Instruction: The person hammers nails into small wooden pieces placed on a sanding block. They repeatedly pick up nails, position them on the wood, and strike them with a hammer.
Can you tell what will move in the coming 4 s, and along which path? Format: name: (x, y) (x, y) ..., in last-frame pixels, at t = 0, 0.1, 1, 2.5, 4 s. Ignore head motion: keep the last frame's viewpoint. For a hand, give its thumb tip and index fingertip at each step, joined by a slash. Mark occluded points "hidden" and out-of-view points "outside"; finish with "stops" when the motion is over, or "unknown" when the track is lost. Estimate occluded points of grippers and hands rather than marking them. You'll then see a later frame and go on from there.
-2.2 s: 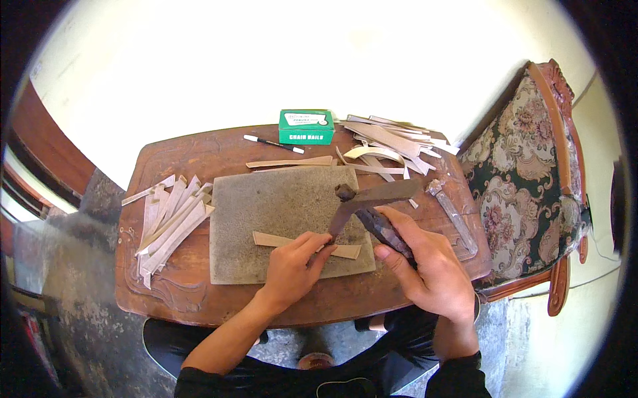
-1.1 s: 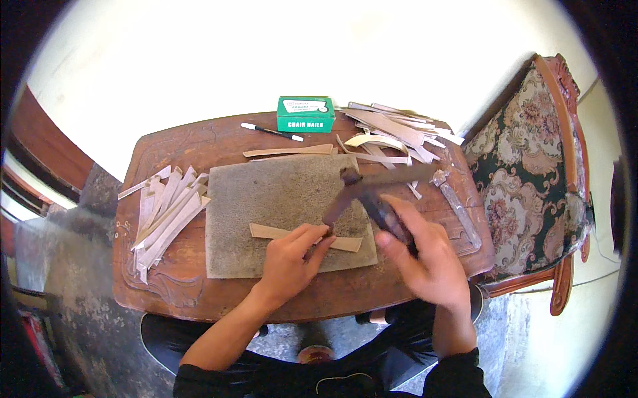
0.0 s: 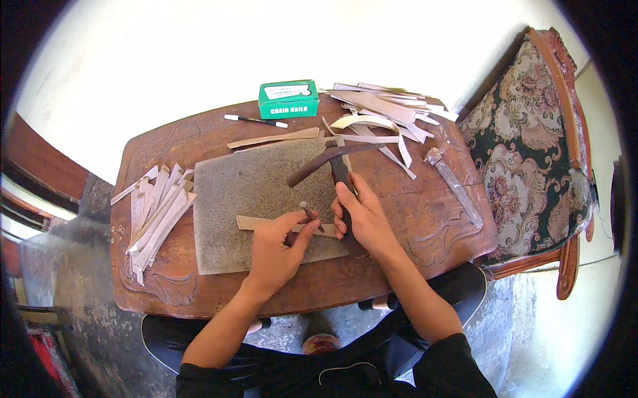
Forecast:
hammer with dark handle: (339, 169) (338, 170) (369, 176) (359, 160) (348, 164)
nail-like metal punch: (310, 215) (314, 219) (328, 216) (316, 212) (332, 218)
left hand: (313, 225)/(311, 219) (317, 228)/(315, 220) (327, 228)/(325, 218) (319, 225)/(317, 217) (329, 230)/(328, 221)
right hand: (338, 184)/(331, 180) (336, 185)/(330, 181) (380, 230)/(385, 175) (357, 181)/(349, 169) (348, 183)/(340, 175)

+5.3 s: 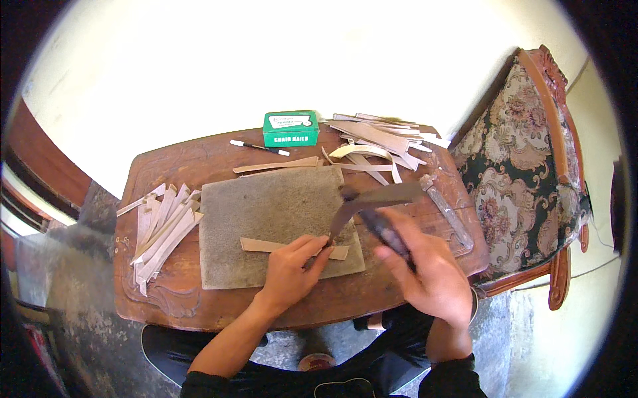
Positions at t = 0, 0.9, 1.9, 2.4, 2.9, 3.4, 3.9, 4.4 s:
hammer with dark handle: (368, 215) (347, 219) (344, 194) (343, 192) (377, 189) (374, 220) (383, 218) (372, 194)
right hand: (380, 254)/(382, 208) (359, 249)/(362, 213) (344, 207)/(337, 202) (342, 207)/(336, 205) (383, 223)/(383, 197) (387, 257)/(392, 214) (388, 258)/(392, 212) (375, 227)/(371, 206)

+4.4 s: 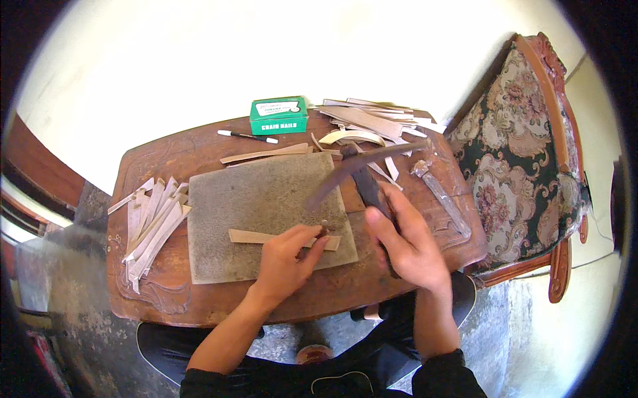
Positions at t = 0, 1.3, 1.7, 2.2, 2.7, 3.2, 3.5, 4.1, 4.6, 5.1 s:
hammer with dark handle: (363, 181) (342, 183) (365, 182) (383, 202) (376, 209) (374, 209) (372, 210) (368, 178) (298, 185) (282, 196)
nail-like metal punch: (324, 229) (316, 225) (328, 232) (333, 233) (333, 234) (333, 234) (332, 234) (323, 226) (287, 259) (270, 256)
left hand: (324, 239)/(321, 232) (320, 235)/(318, 231) (330, 242)/(327, 235) (334, 242)/(331, 235) (335, 243)/(330, 235) (333, 243)/(330, 235) (333, 243)/(329, 235) (327, 238)/(325, 231) (269, 264)/(281, 254) (260, 256)/(264, 242)
right hand: (366, 216)/(362, 193) (340, 200)/(333, 198) (368, 209)/(365, 191) (391, 244)/(395, 199) (387, 251)/(391, 205) (383, 249)/(386, 200) (382, 251)/(386, 204) (374, 212)/(373, 186) (312, 200)/(317, 179) (307, 214)/(306, 189)

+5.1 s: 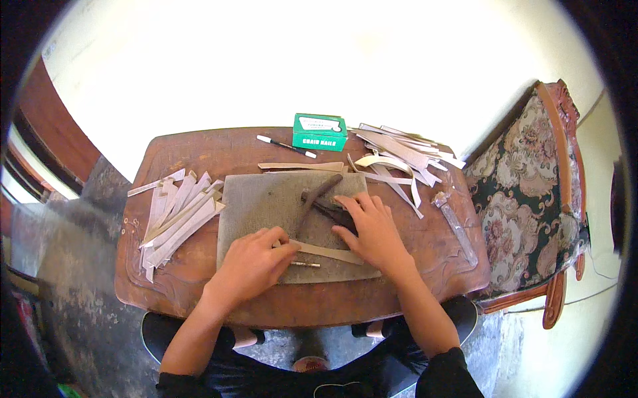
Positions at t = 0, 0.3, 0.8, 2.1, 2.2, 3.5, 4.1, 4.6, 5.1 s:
nail-like metal punch: (303, 264) (303, 264) (303, 264) (303, 264) (303, 264) (303, 264) (303, 264) (305, 257) (270, 224)
tapered tan strip: (312, 249) (304, 248) (273, 250) (173, 222) (177, 222) hidden hidden hidden hidden
tapered tan strip: (301, 165) (301, 165) (301, 165) (301, 165) (301, 165) (299, 201) (309, 249) (316, 253) (322, 254)
left hand: (288, 262)/(295, 249) (280, 251)/(285, 238) (262, 257)/(268, 239) (190, 251)/(185, 240) (212, 248)/(209, 234) (275, 206)/(281, 194) (291, 263)/(294, 253) (291, 261)/(292, 254) (268, 229)/(263, 223)
right hand: (337, 228)/(340, 205) (342, 260)/(342, 247) (330, 256)/(326, 245) (243, 229)/(229, 219) (266, 229)/(253, 217) (328, 215)/(324, 205) (335, 264)/(331, 256) (340, 258)/(338, 247) (348, 235)/(350, 214)

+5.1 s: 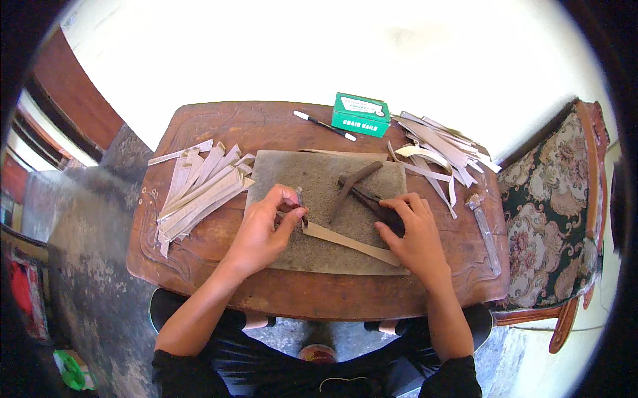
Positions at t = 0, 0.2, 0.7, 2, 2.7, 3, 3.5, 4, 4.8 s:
hammer with dark handle: (363, 196) (363, 196) (364, 196) (362, 189) (311, 198) (323, 191) (317, 192) (329, 192) (347, 188)
nail-like metal punch: (302, 206) (301, 206) (302, 210) (311, 214) (310, 217) (310, 214) (311, 214) (310, 216) (299, 209)
left hand: (299, 212)/(295, 205) (299, 212)/(295, 205) (302, 215)/(297, 205) (308, 227)/(310, 213) (308, 226)/(310, 215) (309, 225)/(310, 215) (309, 225)/(309, 216) (307, 226)/(310, 216) (301, 216)/(304, 214)
right hand: (381, 226)/(386, 205) (382, 226)/(386, 205) (383, 225)/(387, 205) (379, 235)/(390, 201) (359, 246)/(363, 194) (363, 243)/(368, 190) (363, 239)/(364, 185) (362, 232)/(364, 190) unknown

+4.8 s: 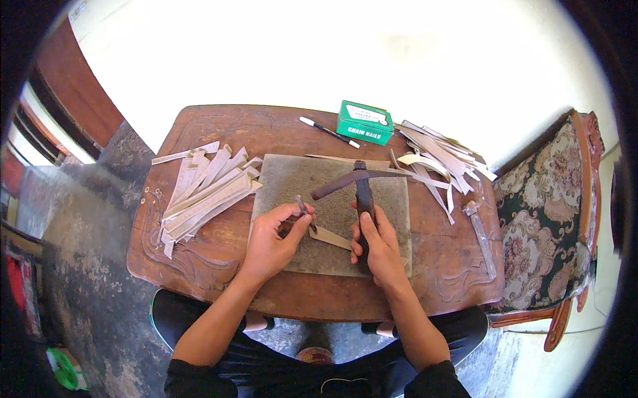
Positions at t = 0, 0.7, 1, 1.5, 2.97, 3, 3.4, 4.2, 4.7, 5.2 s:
hammer with dark handle: (361, 194) (363, 192) (378, 191) (361, 190) (340, 215) (344, 210) (389, 199) (376, 203) (380, 199) (374, 197)
nail-like metal punch: (305, 213) (321, 217) (323, 218) (322, 217) hidden hidden (304, 210) (313, 216) (327, 220) (327, 221)
left hand: (307, 220)/(310, 218) (320, 229)/(320, 220) (321, 230)/(322, 219) (320, 229)/(320, 219) (317, 230)/(319, 220) (317, 230)/(318, 221) (307, 218)/(308, 215) (316, 226)/(312, 220) (324, 231)/(323, 222) (325, 231)/(324, 221)

